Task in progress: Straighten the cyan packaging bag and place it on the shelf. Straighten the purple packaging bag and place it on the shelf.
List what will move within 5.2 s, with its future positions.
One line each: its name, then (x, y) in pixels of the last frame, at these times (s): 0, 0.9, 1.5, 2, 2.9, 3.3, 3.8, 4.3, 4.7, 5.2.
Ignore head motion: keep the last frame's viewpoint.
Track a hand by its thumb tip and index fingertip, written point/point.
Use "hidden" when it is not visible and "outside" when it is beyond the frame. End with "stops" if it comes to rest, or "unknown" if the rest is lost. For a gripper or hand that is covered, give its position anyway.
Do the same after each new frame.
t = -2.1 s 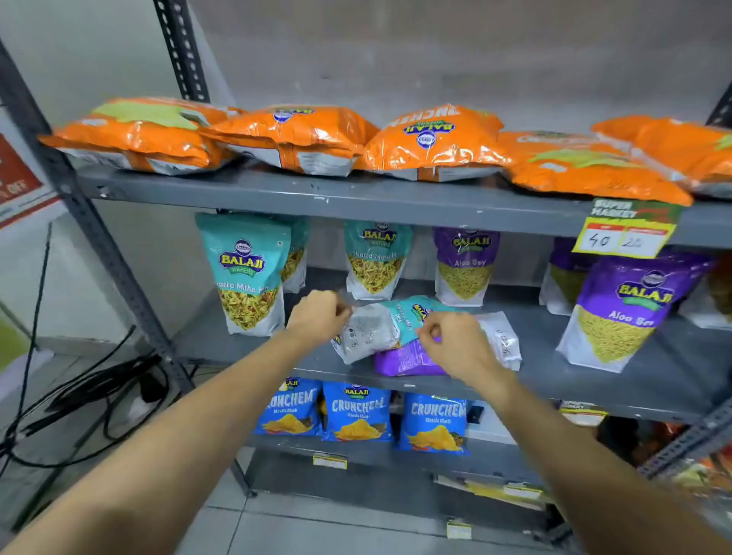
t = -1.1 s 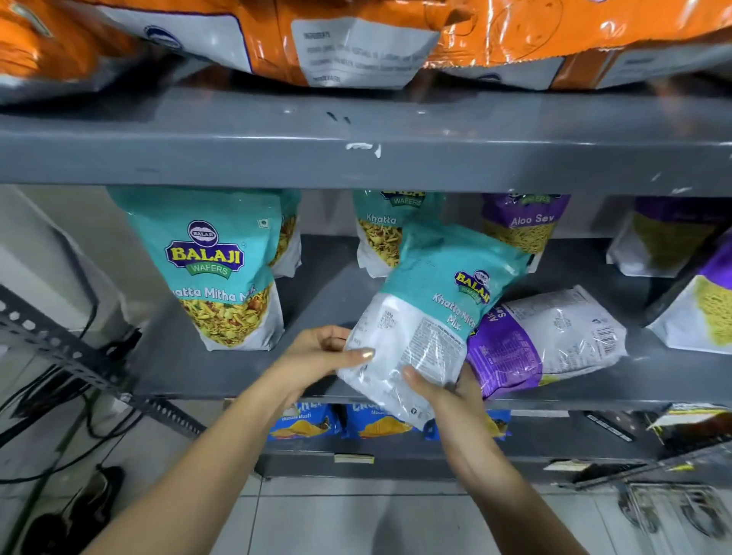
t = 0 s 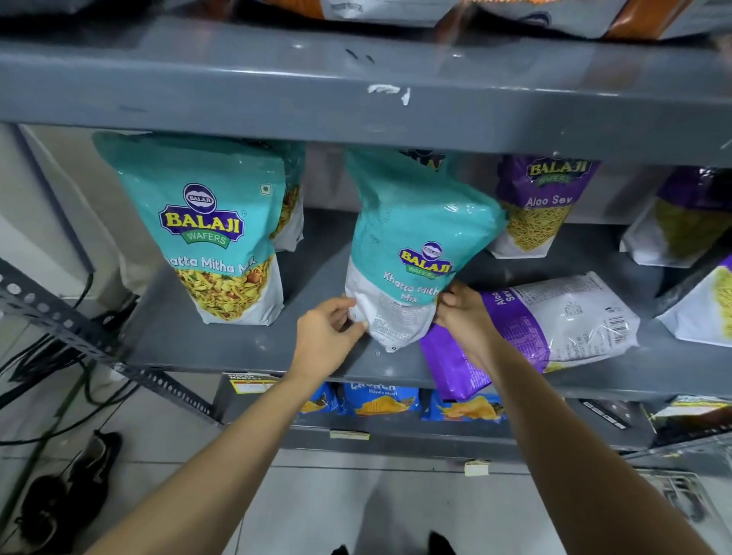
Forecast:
cyan Balaji Khatta Mitha bag: (414, 254) (389, 240) (369, 236) stops
purple Balaji Aloo Sev bag: (535, 332) (535, 332) (535, 332) (517, 324) (591, 260) (561, 257) (552, 271) (568, 252) (605, 257) (593, 255)
left hand: (366, 325)/(354, 303) (385, 306)/(375, 266) (458, 325)/(441, 340) (574, 337)/(576, 355) (540, 324)/(546, 297) (514, 303)/(496, 315) (577, 364)/(526, 309) (511, 319)/(516, 308) (571, 217)/(568, 203) (580, 336)/(536, 294)
right hand: (434, 312)/(425, 288) (394, 308)/(395, 271) (509, 270)/(508, 251) (574, 309)/(566, 317) (597, 348)/(604, 302) (572, 332)/(574, 300) (572, 319)/(596, 285) (571, 331)/(574, 283) (693, 188)/(677, 184) (588, 344)/(587, 305)

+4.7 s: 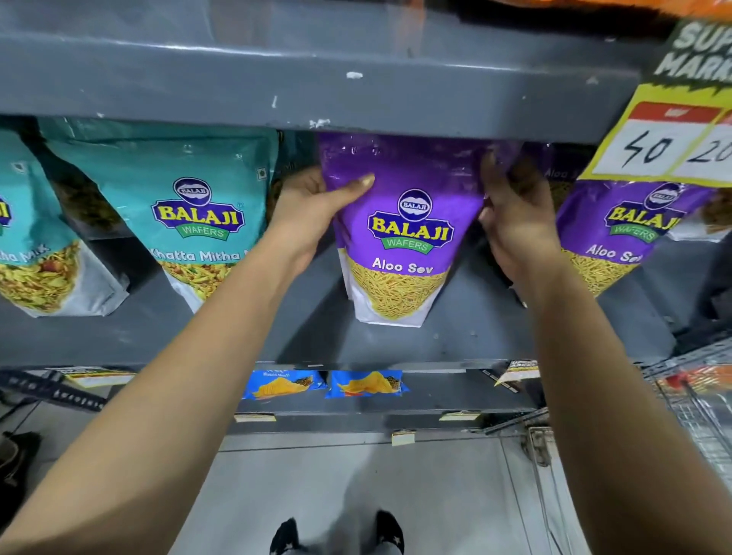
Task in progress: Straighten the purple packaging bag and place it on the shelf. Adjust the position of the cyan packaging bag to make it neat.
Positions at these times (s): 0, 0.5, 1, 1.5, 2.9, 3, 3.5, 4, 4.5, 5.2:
cyan Balaji Khatta Mitha bag: (185, 213) (185, 213) (185, 213) (185, 213) (185, 213) (185, 213) (185, 213) (185, 213) (185, 213) (243, 250)
purple Balaji Aloo Sev bag: (407, 231) (415, 229) (425, 254) (424, 250) (423, 253) (423, 253) (423, 253) (431, 254) (451, 257) (451, 257)
purple Balaji Aloo Sev bag: (618, 231) (618, 231) (618, 231) (618, 231) (595, 270) (601, 271) (607, 291) stops
left hand: (369, 191)/(367, 176) (401, 311)/(374, 271) (407, 337)/(373, 296) (405, 336)/(364, 278) (582, 337)/(553, 329) (583, 338)/(553, 329) (407, 366)/(365, 350) (394, 349)/(375, 316) (201, 323)/(152, 305) (213, 332)/(208, 310)
right hand: (474, 158)/(472, 154) (427, 317)/(429, 279) (436, 337)/(438, 293) (437, 336)/(446, 287) (580, 350)/(604, 307) (581, 350)/(606, 312) (496, 371)/(516, 332) (438, 349)/(457, 313) (290, 337)/(297, 316) (231, 338)/(277, 294)

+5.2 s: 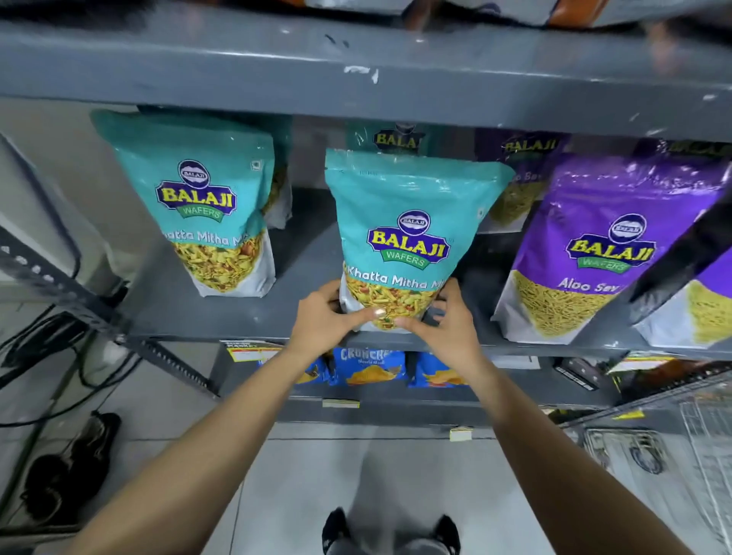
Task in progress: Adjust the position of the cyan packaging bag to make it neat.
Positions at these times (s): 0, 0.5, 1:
cyan Balaji Khatta Mitha bag: (406, 240) (412, 244) (421, 246)
left hand: (378, 312)/(363, 293) (378, 318)/(359, 291) (220, 271)/(175, 256)
right hand: (393, 318)/(426, 281) (394, 325)/(441, 278) (257, 283)/(289, 234)

